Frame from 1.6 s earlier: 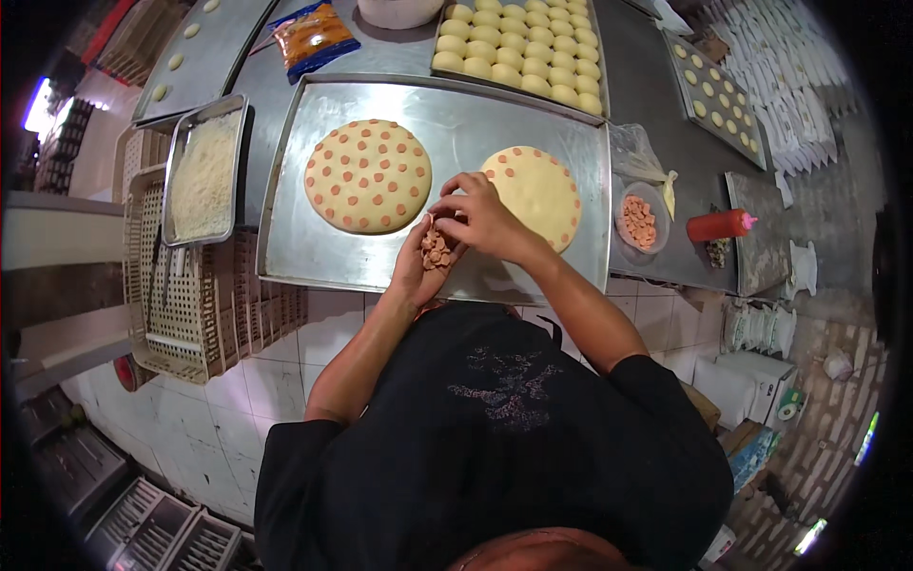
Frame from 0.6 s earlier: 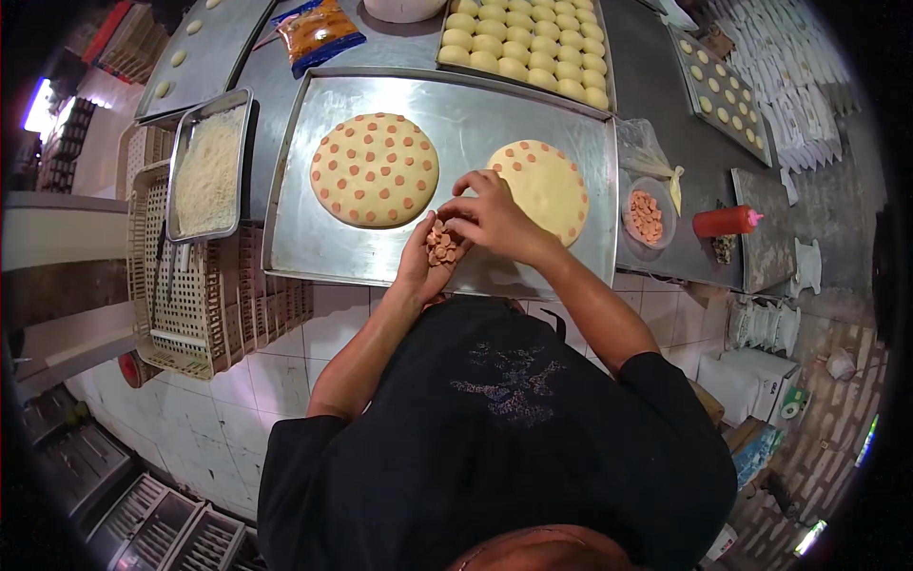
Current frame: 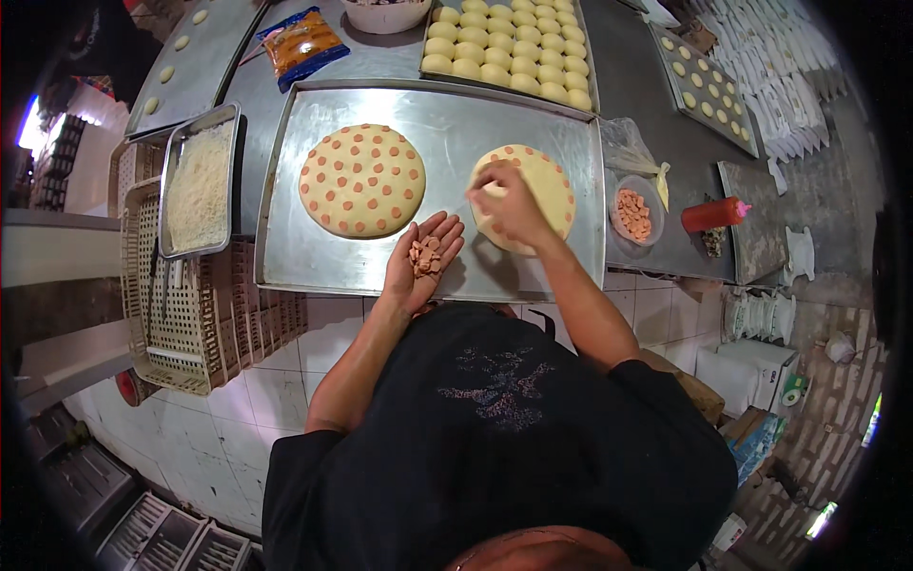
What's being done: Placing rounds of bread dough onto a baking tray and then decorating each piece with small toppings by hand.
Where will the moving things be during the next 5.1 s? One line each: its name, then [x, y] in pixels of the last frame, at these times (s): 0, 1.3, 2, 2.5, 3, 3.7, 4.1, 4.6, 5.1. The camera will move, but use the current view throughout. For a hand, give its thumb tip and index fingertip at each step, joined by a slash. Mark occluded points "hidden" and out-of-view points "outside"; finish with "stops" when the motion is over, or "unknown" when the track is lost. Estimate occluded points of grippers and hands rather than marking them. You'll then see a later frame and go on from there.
right hand: [472, 196]/[474, 190] [479, 204]/[484, 201] [440, 255]/[435, 242] [486, 218]/[489, 212] [519, 218]/[526, 213] [489, 238]/[491, 228] [536, 224]/[544, 219] [437, 274]/[439, 259] [555, 221]/[557, 223]

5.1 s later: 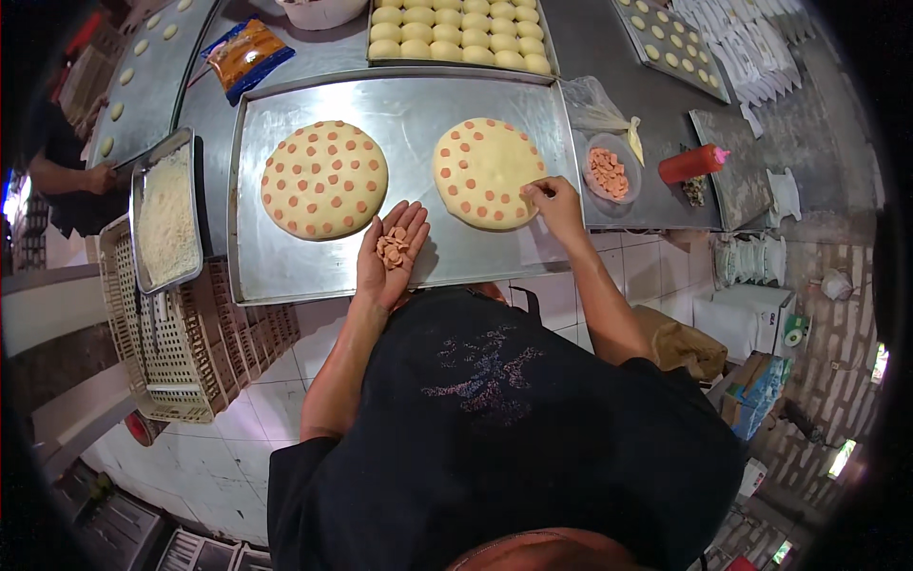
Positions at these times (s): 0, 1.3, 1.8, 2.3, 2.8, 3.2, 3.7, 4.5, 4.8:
right hand: [526, 191]/[530, 192] [491, 198]/[496, 194] [516, 176]/[523, 173] [412, 249]/[413, 238] [526, 158]/[529, 161] [524, 153]/[528, 152] [436, 226]/[435, 215] [442, 193]/[441, 183] [418, 227]/[417, 214]

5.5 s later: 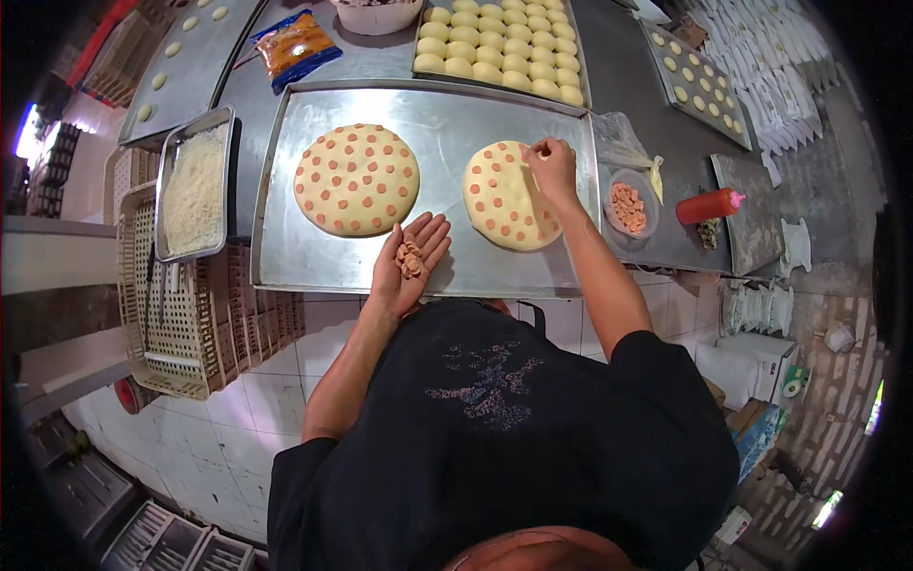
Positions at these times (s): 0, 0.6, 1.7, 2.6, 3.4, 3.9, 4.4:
right hand: [521, 154]/[532, 153] [444, 220]/[440, 210] [419, 249]/[416, 239] [530, 169]/[535, 165] [424, 248]/[418, 237] [481, 193]/[481, 191] [493, 189]/[498, 184]

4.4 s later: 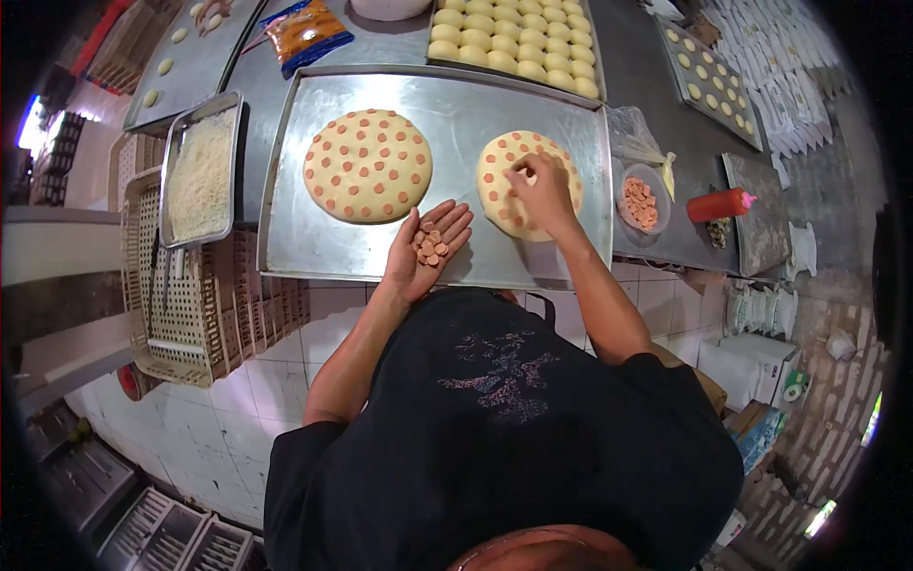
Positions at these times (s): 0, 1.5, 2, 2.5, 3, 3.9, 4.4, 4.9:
right hand: [504, 180]/[509, 175] [536, 190]/[539, 182] [455, 233]/[451, 221] [541, 186]/[544, 186] [530, 190]/[535, 183] [554, 173]/[559, 170] [476, 238]/[475, 223] [453, 256]/[452, 242]

